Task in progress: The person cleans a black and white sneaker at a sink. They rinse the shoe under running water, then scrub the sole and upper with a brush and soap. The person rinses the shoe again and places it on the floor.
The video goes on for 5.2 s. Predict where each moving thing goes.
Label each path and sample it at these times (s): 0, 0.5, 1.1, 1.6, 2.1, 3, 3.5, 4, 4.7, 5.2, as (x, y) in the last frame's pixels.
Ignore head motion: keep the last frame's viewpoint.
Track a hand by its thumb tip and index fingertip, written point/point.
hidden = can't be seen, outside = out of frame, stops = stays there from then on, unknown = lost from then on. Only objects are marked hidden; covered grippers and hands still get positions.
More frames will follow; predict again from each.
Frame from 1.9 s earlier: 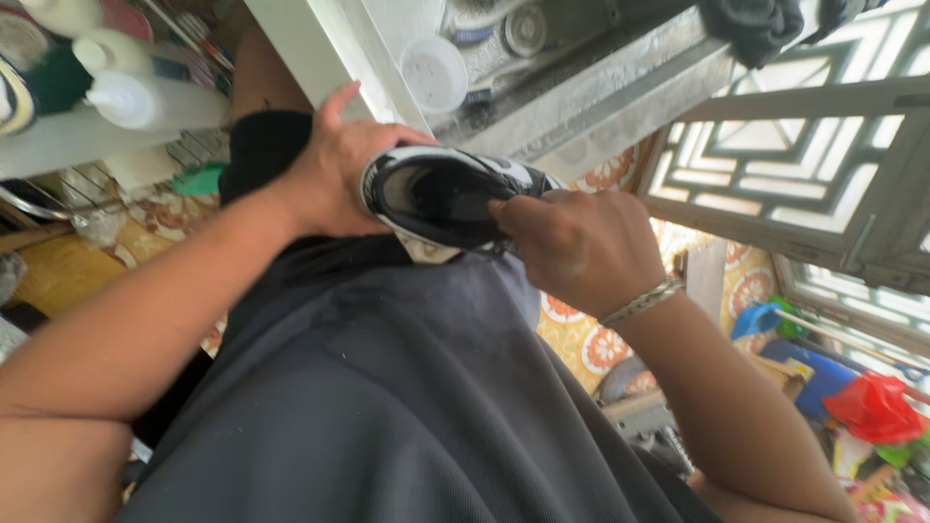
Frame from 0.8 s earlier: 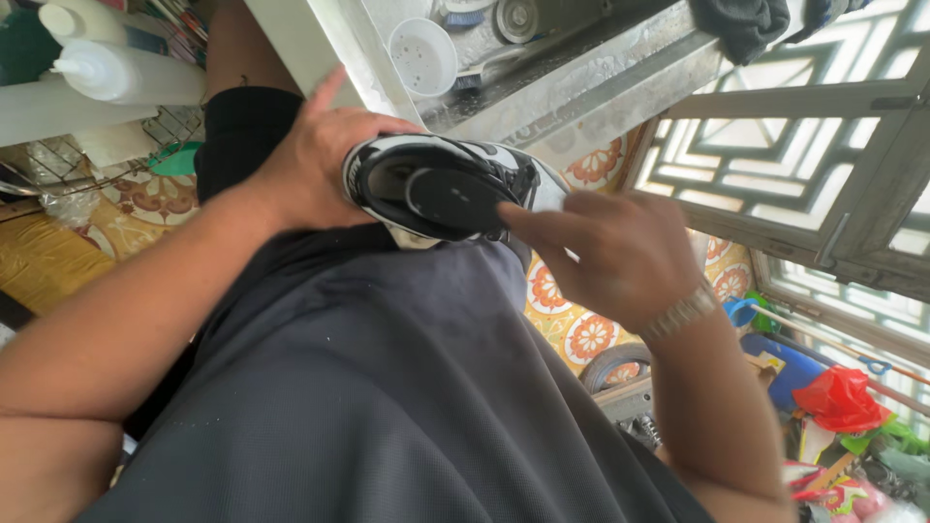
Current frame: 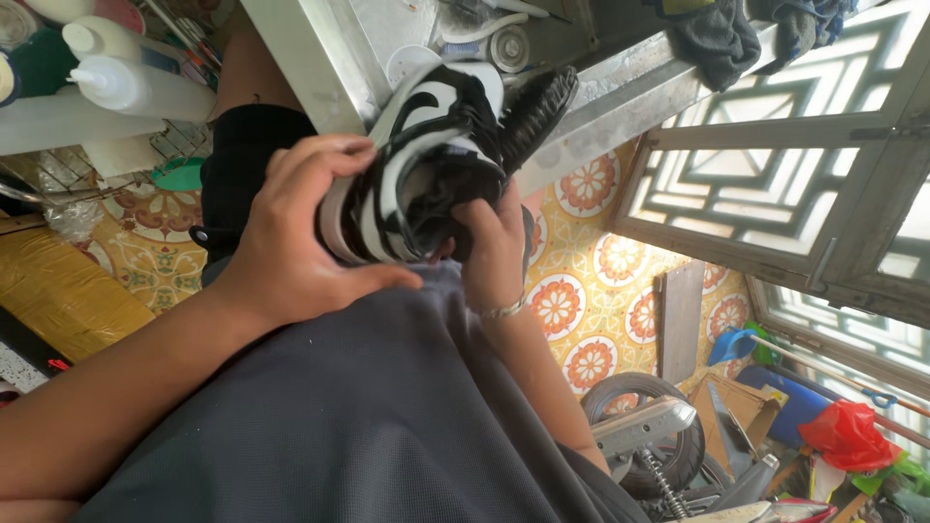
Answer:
black and white sneaker: (418, 167) (380, 171) (336, 76) (349, 6) outside outside outside outside outside outside
black scrub brush: (535, 119) (536, 67) (460, 190) (471, 119) (481, 55) (444, 84) (428, 96) stops
left hand: (402, 276)/(357, 167) (319, 137)/(395, 160) (238, 58)/(332, 42) (286, 50)/(333, 62) outside outside outside outside outside outside
right hand: (465, 203)/(468, 171) (420, 175)/(486, 136) (511, 253)/(517, 223) (420, 188)/(417, 175) (509, 126)/(507, 108) outside outside outside outside outside

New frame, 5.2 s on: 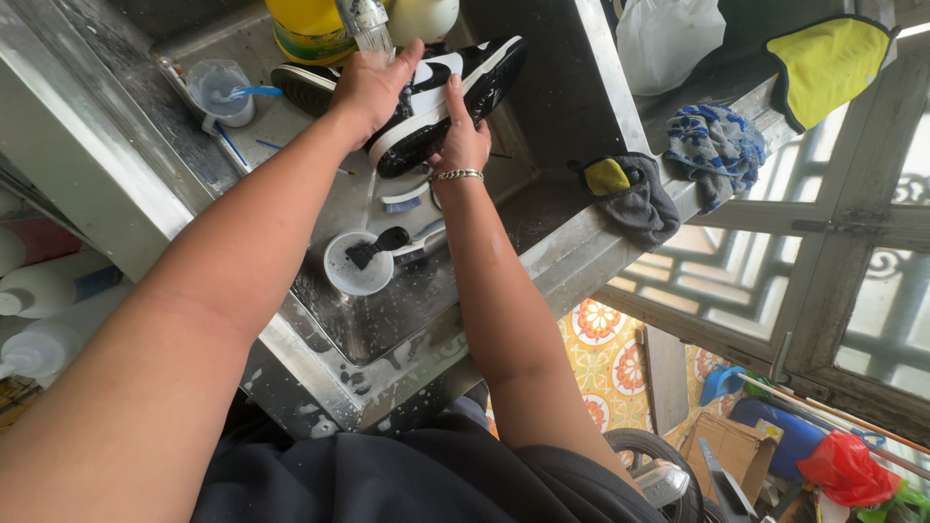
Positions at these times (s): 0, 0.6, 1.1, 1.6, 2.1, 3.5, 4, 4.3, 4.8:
black and white sneaker: (439, 102) (441, 96) (457, 92) (442, 92) (407, 117) (395, 150) (400, 149) (402, 145) (422, 126)
left hand: (420, 46)/(413, 84) (407, 39)/(417, 68) (395, 29)/(416, 63) (373, 60)/(391, 76) (342, 111)/(355, 112) (339, 167)/(344, 126) (343, 165)/(349, 124) (358, 145)/(354, 121) (393, 100)/(379, 74)
right hand: (453, 77)/(453, 94) (470, 78)/(490, 119) (491, 73)/(498, 108) (478, 70)/(460, 98) (437, 86)/(446, 107) (408, 175)/(433, 101) (412, 173)/(436, 101) (422, 150)/(431, 115) (424, 109)/(432, 116)

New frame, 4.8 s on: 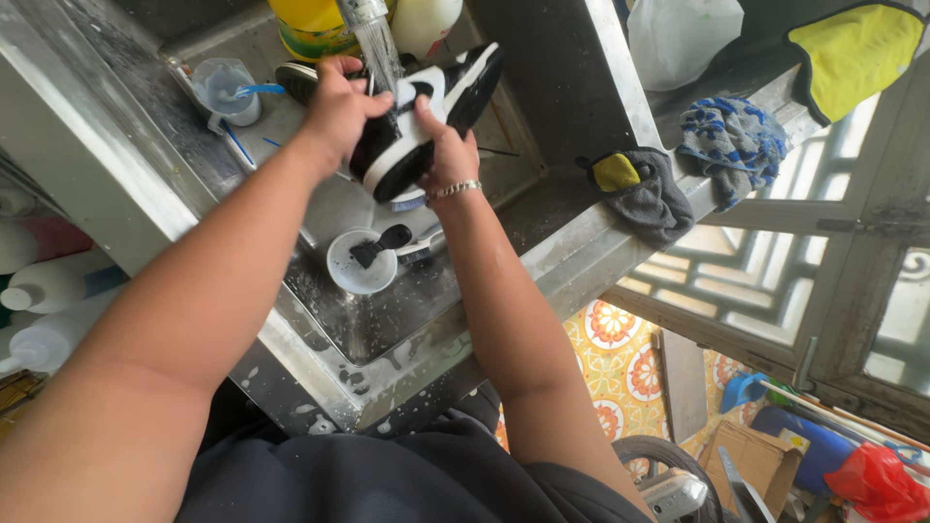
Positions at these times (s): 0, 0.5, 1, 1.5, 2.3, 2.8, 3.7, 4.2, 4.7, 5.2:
black and white sneaker: (421, 119) (430, 107) (422, 101) (419, 104) (424, 104) (426, 102) (428, 98) (428, 100) (425, 102) (450, 77)
left hand: (391, 92)/(377, 66) (434, 79)/(423, 91) (426, 90)/(432, 90) (427, 95)/(424, 96) (430, 67)/(428, 93) (433, 66)/(426, 87) (440, 65)/(438, 79) (446, 77)/(443, 80) (442, 76)/(432, 92) (430, 49)/(416, 91)
right hand: (422, 101)/(433, 108) (448, 87)/(426, 92) (450, 84)/(409, 95) (441, 86)/(407, 95) (447, 86)/(411, 89) (449, 87)/(417, 90) (448, 83)/(417, 88) (449, 86)/(419, 88) (445, 89)/(415, 94) (462, 66)/(452, 70)

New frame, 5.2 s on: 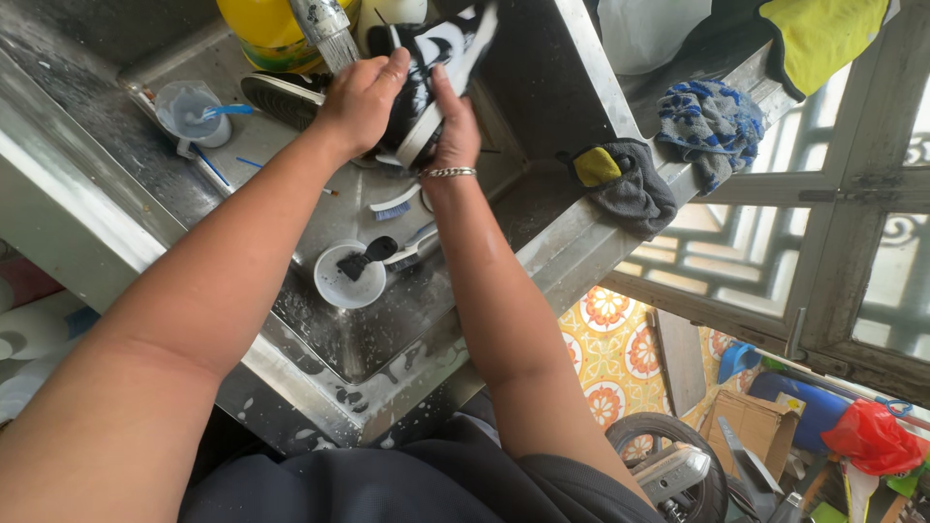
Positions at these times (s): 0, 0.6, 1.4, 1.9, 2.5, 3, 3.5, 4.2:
black and white sneaker: (432, 80) (476, 55) (414, 78) (407, 137) (406, 127) (383, 148) (359, 115) (355, 115)
left hand: (408, 53)/(398, 96) (419, 66)/(428, 78) (390, 85)/(396, 73) (371, 99)/(363, 90) (366, 111)/(361, 90) (343, 178)/(352, 150) (336, 73)/(347, 70) (333, 77)/(327, 65)
right hand: (442, 68)/(433, 71) (451, 66)/(557, 35) (422, 84)/(473, 65) (361, 74)/(363, 45) (446, 96)/(461, 111) (397, 134)/(372, 152) (374, 117)/(355, 119) (368, 112)/(349, 112)

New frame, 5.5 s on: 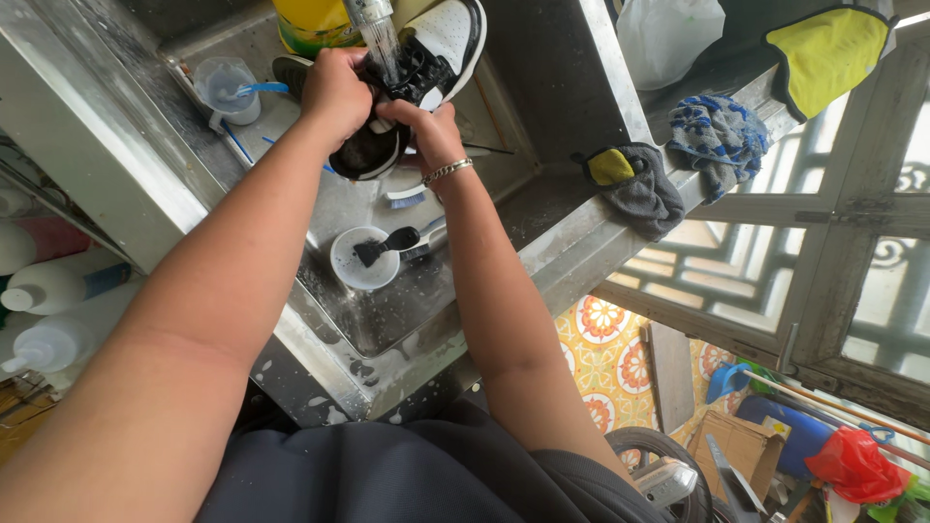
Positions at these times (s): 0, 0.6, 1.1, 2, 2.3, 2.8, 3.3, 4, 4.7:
black and white sneaker: (410, 84) (430, 83) (466, 66) (496, 65) (469, 109) (516, 61) (395, 106) stops
left hand: (371, 88)/(381, 58) (389, 71)/(406, 53) (408, 76)/(412, 74) (386, 65)/(432, 66) (416, 68)/(432, 60) (375, 71)/(383, 69) (380, 39)/(400, 51) (373, 40)/(393, 45) (374, 43)/(393, 45)
right hand: (386, 108)/(390, 103) (407, 110)/(423, 102) (440, 89)/(492, 94) (464, 89)/(523, 67) (439, 110)/(508, 79) (472, 87)/(543, 74) (401, 127)/(399, 123) (408, 108)/(398, 106) (406, 109)/(395, 102)

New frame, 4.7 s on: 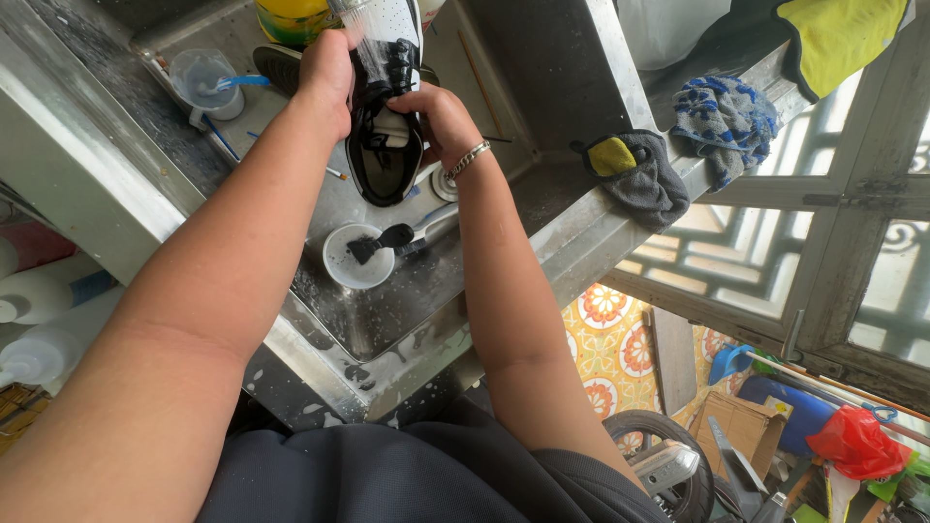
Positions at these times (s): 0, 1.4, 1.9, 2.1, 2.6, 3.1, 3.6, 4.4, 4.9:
black and white sneaker: (387, 93) (470, 73) (481, 84) (481, 77) (502, 54) (385, 119) (500, 264) (531, 241) hidden
left hand: (359, 29)/(380, 29) (394, 85)/(369, 42) (393, 73)/(402, 44) (409, 63)/(390, 65) (410, 73)/(425, 68) (380, 73)/(419, 68) (421, 234)/(413, 165) (518, 352)/(540, 263) (518, 357)/(529, 262)
right hand: (395, 101)/(384, 92) (443, 68)/(443, 76) (465, 77)/(456, 82) (468, 73)/(459, 80) (472, 80)/(528, 65) (378, 152)/(446, 109) (549, 394)/(548, 307) (544, 238)/(535, 241) (504, 268)/(505, 255)

